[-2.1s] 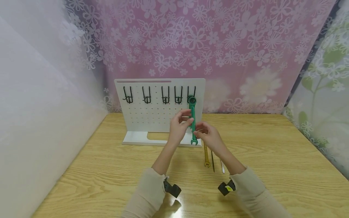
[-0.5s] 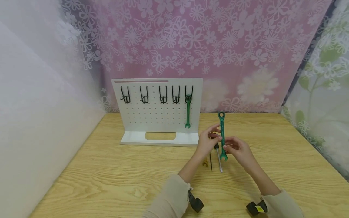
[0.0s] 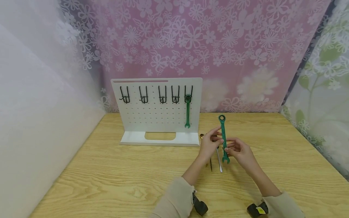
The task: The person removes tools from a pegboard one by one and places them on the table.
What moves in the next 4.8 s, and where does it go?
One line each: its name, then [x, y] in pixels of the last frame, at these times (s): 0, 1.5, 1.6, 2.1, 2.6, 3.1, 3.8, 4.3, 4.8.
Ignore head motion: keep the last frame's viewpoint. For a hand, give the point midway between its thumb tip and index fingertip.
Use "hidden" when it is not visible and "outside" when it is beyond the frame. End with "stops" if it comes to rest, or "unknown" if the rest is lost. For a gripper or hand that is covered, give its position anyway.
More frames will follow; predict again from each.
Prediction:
green combination wrench: [224, 139] [226, 146] [226, 147] [226, 148] [226, 149] stops
left hand: [226, 133] [228, 145] [228, 145] [228, 148] [229, 150] [229, 151] [231, 155] stops
right hand: [229, 143] [232, 148] [232, 148] [232, 149] [232, 149] [232, 150] [232, 152] [231, 154] [231, 154]

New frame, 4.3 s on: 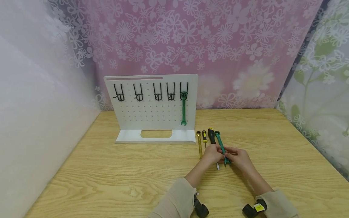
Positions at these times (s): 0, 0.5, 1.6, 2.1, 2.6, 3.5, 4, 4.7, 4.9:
left hand: [228, 154] [227, 154] [222, 145] [216, 137] [203, 125] [187, 110] stops
right hand: [228, 150] [227, 151] [231, 144] [228, 139] [215, 130] [191, 116] [190, 120] stops

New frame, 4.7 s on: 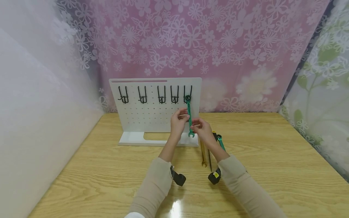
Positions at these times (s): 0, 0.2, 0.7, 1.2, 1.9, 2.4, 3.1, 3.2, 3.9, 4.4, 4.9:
green combination wrench: [190, 116] [190, 116] [191, 118] [197, 121] [221, 129] [230, 135] [232, 139] [232, 139] [234, 143] [234, 147] [234, 149]
left hand: [192, 112] [192, 112] [193, 113] [200, 116] [223, 125] [232, 131] [234, 136] [234, 137] [237, 143] [238, 148] [238, 150]
right hand: [194, 124] [195, 124] [196, 126] [202, 129] [225, 137] [235, 142] [238, 145] [239, 146] [241, 149] [241, 151] [240, 152]

